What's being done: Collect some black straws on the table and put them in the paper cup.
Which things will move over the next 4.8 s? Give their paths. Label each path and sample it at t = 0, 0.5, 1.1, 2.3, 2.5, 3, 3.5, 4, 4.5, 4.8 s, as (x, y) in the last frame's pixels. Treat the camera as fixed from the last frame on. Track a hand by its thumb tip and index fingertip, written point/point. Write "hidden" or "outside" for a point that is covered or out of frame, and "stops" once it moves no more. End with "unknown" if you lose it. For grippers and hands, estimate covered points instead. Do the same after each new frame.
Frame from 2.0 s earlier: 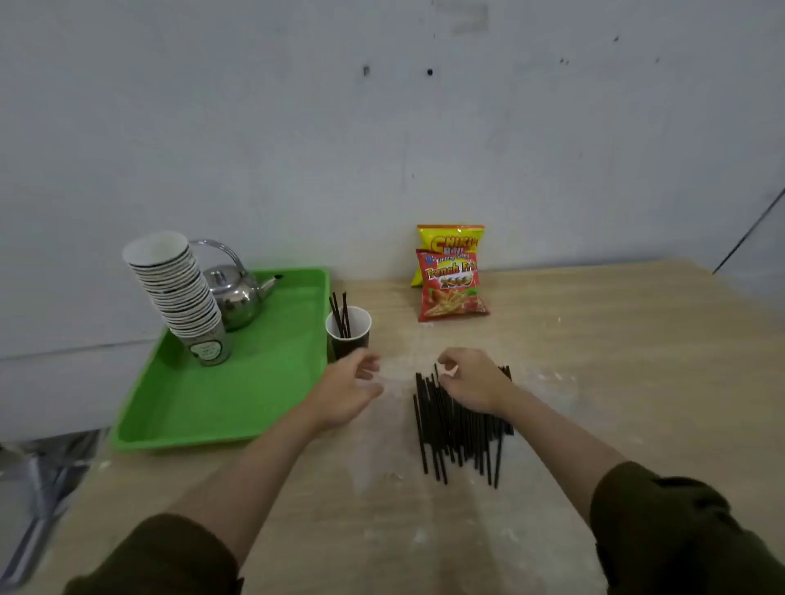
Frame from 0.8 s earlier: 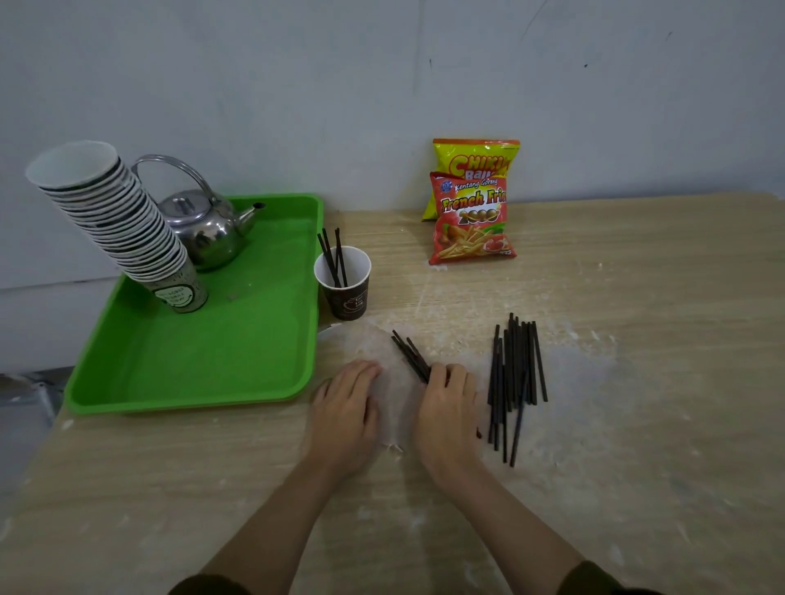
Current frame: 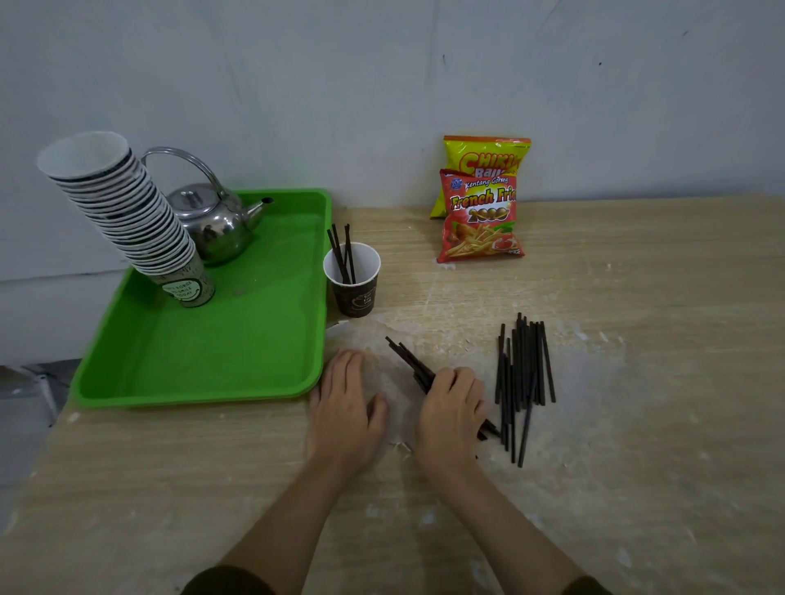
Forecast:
bunch of black straws: (440, 389) (473, 333) (472, 343) (381, 234) (381, 214) (366, 243) (365, 259) (362, 265) stops
left hand: (381, 393)/(359, 350) (382, 392)/(364, 351) (380, 392)/(365, 350) (330, 233)/(348, 201) (322, 248)/(315, 214) (343, 281)/(333, 246) (327, 279)/(322, 243) (397, 330)/(411, 308) (382, 355)/(393, 334) (383, 365)/(398, 341)
right hand: (451, 400)/(436, 401) (451, 330)/(451, 323) (446, 329)/(448, 342) (351, 214)/(355, 260) (370, 181)/(354, 217) (343, 215)/(344, 220) (330, 244)/(381, 217) (413, 197)/(391, 210) (371, 178)/(397, 172) (353, 202)/(396, 178)

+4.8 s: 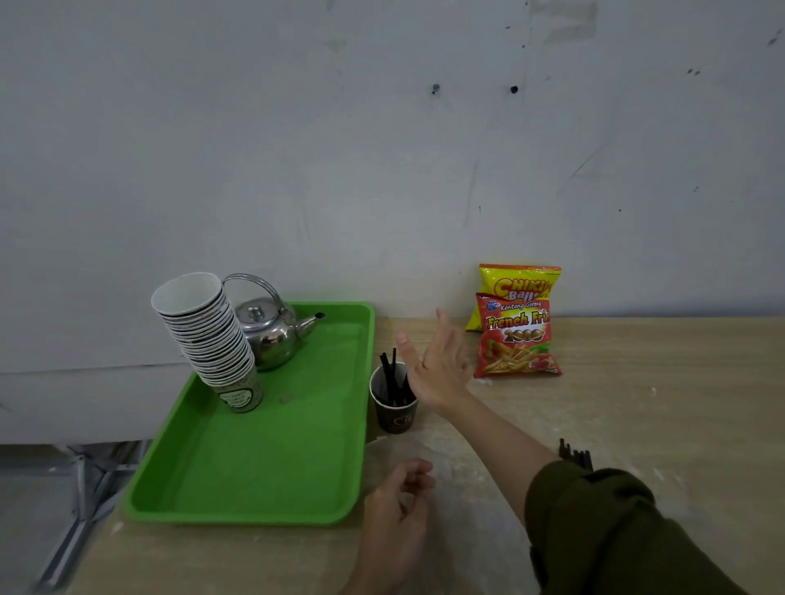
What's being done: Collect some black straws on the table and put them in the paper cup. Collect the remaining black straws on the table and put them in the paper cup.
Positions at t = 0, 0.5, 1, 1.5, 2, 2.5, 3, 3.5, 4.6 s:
bunch of black straws: (575, 458) (575, 458) (578, 523) (557, 502) (556, 517) (557, 522) (550, 527) (547, 446) (551, 517)
left hand: (421, 496)/(439, 473) (451, 482)/(460, 462) (454, 533)/(446, 495) (456, 535)/(446, 494) (457, 535)/(448, 493) (459, 537)/(448, 493) (470, 546)/(475, 503) (464, 517)/(482, 485) (560, 502)/(567, 474)
right hand: (398, 331)/(437, 306) (453, 381)/(449, 377) (539, 494)/(613, 487) (541, 522)/(559, 501) (562, 527)/(554, 521) (556, 556)/(557, 537) (563, 540)/(544, 540) (523, 447)/(518, 427) (520, 536)/(521, 505)

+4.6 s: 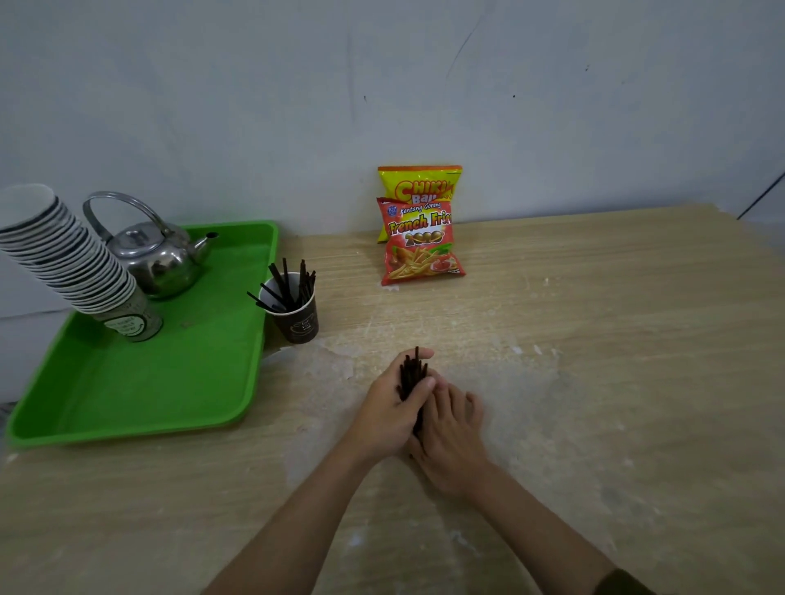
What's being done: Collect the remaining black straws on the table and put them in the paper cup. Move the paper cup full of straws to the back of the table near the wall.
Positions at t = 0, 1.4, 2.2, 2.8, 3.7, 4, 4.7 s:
bunch of black straws: (415, 386) (240, 300) (279, 276) (281, 286) hidden hidden hidden
dark paper cup: (292, 310) (292, 310) (292, 310) (292, 310) (287, 311) (290, 307) (303, 232)
left hand: (430, 376)/(438, 352) (237, 237)/(248, 294) (294, 238)/(305, 236) (306, 320)/(275, 234) (286, 331)/(255, 284) (281, 316)/(258, 277) (285, 236)/(271, 209)
right hand: (402, 410)/(416, 389) (335, 375)/(331, 356) (343, 397)/(344, 375) (344, 397)/(345, 373) (305, 332)/(328, 290) (272, 321)/(309, 260) (288, 237)/(310, 193)

